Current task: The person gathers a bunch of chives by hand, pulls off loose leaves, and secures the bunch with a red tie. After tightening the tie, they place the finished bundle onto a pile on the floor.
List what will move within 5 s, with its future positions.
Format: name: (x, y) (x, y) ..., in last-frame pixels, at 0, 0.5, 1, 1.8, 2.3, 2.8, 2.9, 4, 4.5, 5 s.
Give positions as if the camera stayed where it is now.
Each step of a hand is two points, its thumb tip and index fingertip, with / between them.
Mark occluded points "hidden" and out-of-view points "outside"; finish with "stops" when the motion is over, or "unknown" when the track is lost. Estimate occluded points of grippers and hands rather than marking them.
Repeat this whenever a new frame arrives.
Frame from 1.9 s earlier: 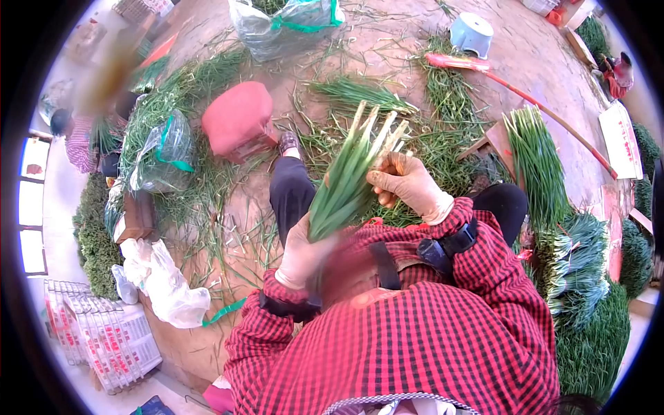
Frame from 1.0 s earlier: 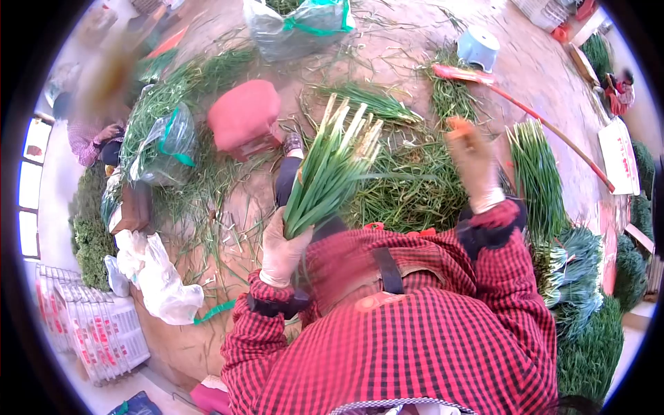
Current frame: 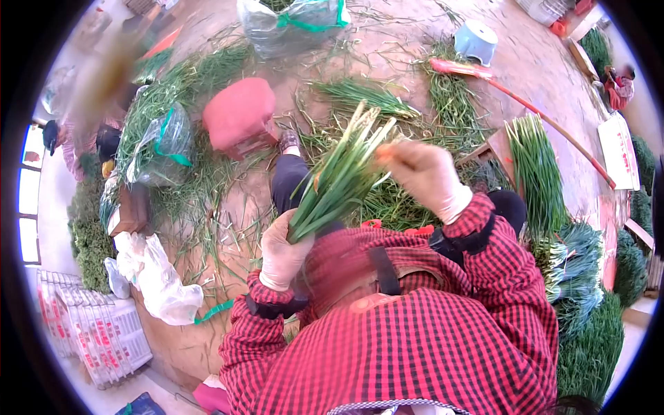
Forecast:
bunch of chives: (340, 178) (339, 198) (325, 192) (335, 190) (330, 206) (327, 208) (317, 213) (317, 220) (312, 213) (316, 211)
left hand: (313, 229)/(310, 214) (298, 238)/(297, 221) (286, 240)/(283, 224) (301, 236)/(300, 215) (288, 233)/(295, 213) (288, 235)/(298, 212) (287, 239)/(294, 215) (284, 249)/(281, 212) (280, 239)/(278, 208) (287, 245)/(282, 210)
right hand: (383, 163)/(386, 154) (394, 185)/(393, 182) (398, 183)/(405, 160) (381, 156)/(377, 161) (419, 180)/(418, 175) (383, 201)/(377, 191) (366, 209)/(367, 202) (335, 232)/(341, 236) (444, 197)/(444, 188) (345, 195)/(351, 205)

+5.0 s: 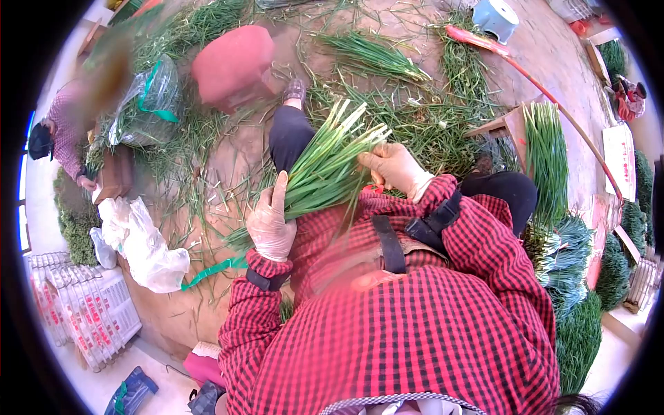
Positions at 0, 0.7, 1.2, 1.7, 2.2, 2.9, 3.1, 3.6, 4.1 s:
bunch of chives: (322, 173) (323, 168) (323, 174) (331, 175) (348, 172) (335, 186) (335, 185) (337, 192) (349, 192)
left hand: (286, 210)/(283, 171) (276, 205)/(277, 168) (273, 208)/(278, 172) (279, 202)/(282, 170) (293, 199)/(302, 165) (287, 205)/(301, 178) (286, 201)/(305, 174) (282, 206)/(299, 184) (295, 206)/(313, 184)
right hand: (357, 157)/(362, 169) (467, 144)/(473, 133) (430, 131)/(424, 121) (392, 151)/(392, 143) (430, 136)/(431, 116) (378, 142)/(378, 152) (391, 140)/(390, 147) (415, 139)/(411, 141) (391, 135)/(389, 145)

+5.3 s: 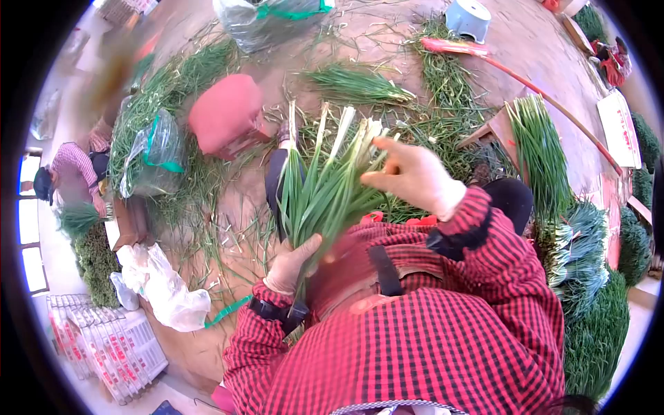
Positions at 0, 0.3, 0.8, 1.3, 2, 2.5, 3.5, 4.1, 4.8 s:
bunch of chives: (326, 192) (324, 189) (334, 192) (329, 192) (368, 214) (371, 218) (389, 220) (347, 157) (398, 189)
left hand: (315, 235)/(325, 248) (312, 231)/(327, 244) (323, 232)/(338, 246) (321, 235)/(334, 243) (359, 255)/(362, 251) (351, 266)/(352, 259) (362, 262)/(364, 240) (344, 217)/(350, 206) (352, 153)/(367, 115)
right hand: (373, 175)/(376, 151) (376, 196)/(376, 203) (390, 166)/(390, 150) (451, 153)/(442, 142) (376, 177)/(381, 182) (471, 105)/(466, 106) (439, 151)/(440, 147) (398, 220)/(378, 197) (409, 199)/(383, 198)

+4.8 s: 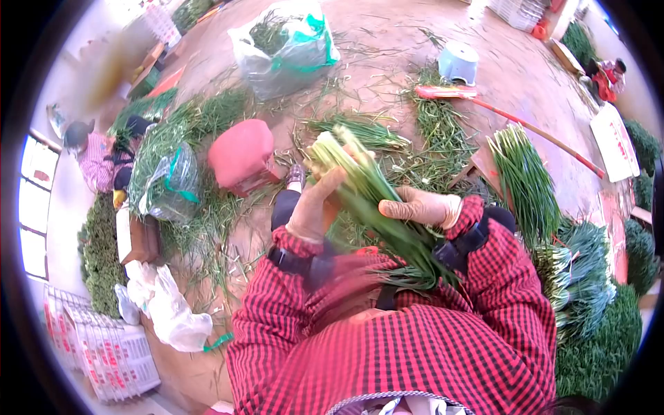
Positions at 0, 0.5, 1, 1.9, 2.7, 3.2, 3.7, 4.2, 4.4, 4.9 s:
bunch of chives: (373, 202) (361, 219) (328, 202) (340, 212) (352, 181) (388, 184) (388, 194) (386, 194) (383, 197) (373, 199)
left hand: (337, 173)/(351, 150) (324, 166)/(340, 157) (281, 157)/(287, 156) (343, 162)/(349, 158) (347, 137)/(349, 128) (264, 114)/(276, 111) (398, 178)/(409, 163) (398, 171)/(398, 162) (392, 165)/(394, 161) (386, 175)/(381, 163)
right hand: (379, 206)/(366, 215) (367, 227)/(358, 215) (381, 194)/(375, 171) (353, 185)/(353, 175) (335, 191)/(341, 106) (380, 194)/(365, 177) (386, 214)/(374, 226) (390, 147)/(387, 139) (399, 146)/(391, 146) (434, 129)/(434, 127)

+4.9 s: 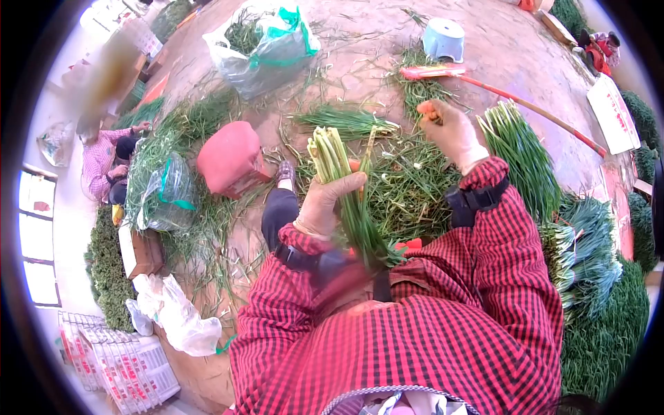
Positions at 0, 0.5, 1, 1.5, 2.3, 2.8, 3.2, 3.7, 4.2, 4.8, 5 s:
bunch of chives: (351, 202) (342, 202) (365, 206) (463, 163) (587, 188) (537, 154) (532, 157) (539, 158) (539, 151) (559, 182) (573, 205)
left hand: (361, 176)/(357, 164) (356, 181)/(356, 171) (385, 216)/(389, 198) (357, 196)/(358, 189) (420, 167)/(421, 170) (493, 124)/(495, 125) (509, 121)/(503, 114) (459, 81)/(456, 73) (513, 131)/(523, 123) stops
right hand: (412, 121)/(412, 117) (355, 169)/(358, 171) (355, 212)/(339, 173) (553, 145)/(532, 134) (594, 146)/(591, 142) (535, 138)/(536, 132) (525, 143)/(525, 140) (533, 144)/(534, 140) (536, 140)/(535, 133) (554, 166)/(554, 160) (568, 189)/(569, 186)

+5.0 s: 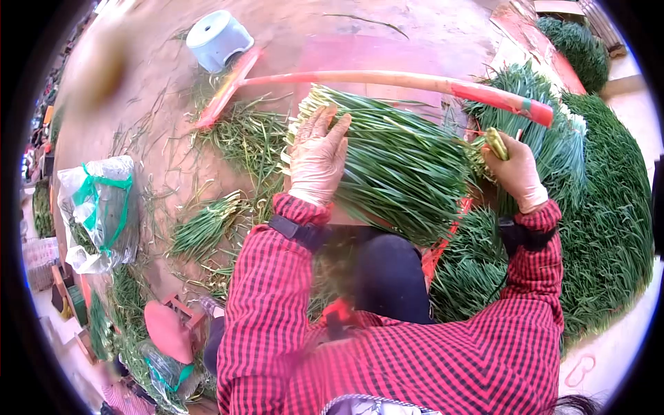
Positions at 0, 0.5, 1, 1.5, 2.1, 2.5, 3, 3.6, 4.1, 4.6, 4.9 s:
bunch of chives: (503, 171) (536, 203) (416, 252) (421, 149) (352, 131) (359, 129) hidden hidden hidden hidden hidden
bunch of chives: (206, 225) (206, 225) (206, 225) (206, 225) (206, 225) (206, 225) (206, 225) (206, 225) (206, 225) (205, 241) (190, 254)
large stack of trimmed chives: (382, 161) (382, 161) (382, 161) (382, 161) (382, 161) (382, 161) (351, 152) (323, 159) stops
left hand: (341, 141)/(347, 115) (405, 175)/(405, 169) (359, 251)/(363, 241) (301, 215)/(294, 202) (223, 213)/(219, 212) (320, 206)/(308, 207) (345, 178)/(323, 167) (235, 218)/(233, 212) (217, 235)/(206, 224) (230, 232)/(227, 221) (190, 248)/(188, 247)
right hand: (486, 150)/(485, 137) (519, 173)/(519, 165) (383, 227)/(351, 164) (387, 119)/(394, 109) (301, 129)/(307, 93) (328, 129)/(343, 83) (318, 148)/(333, 102) (194, 172)/(175, 149) (231, 206)/(221, 194) (236, 235)/(235, 223) (266, 238)/(256, 224)

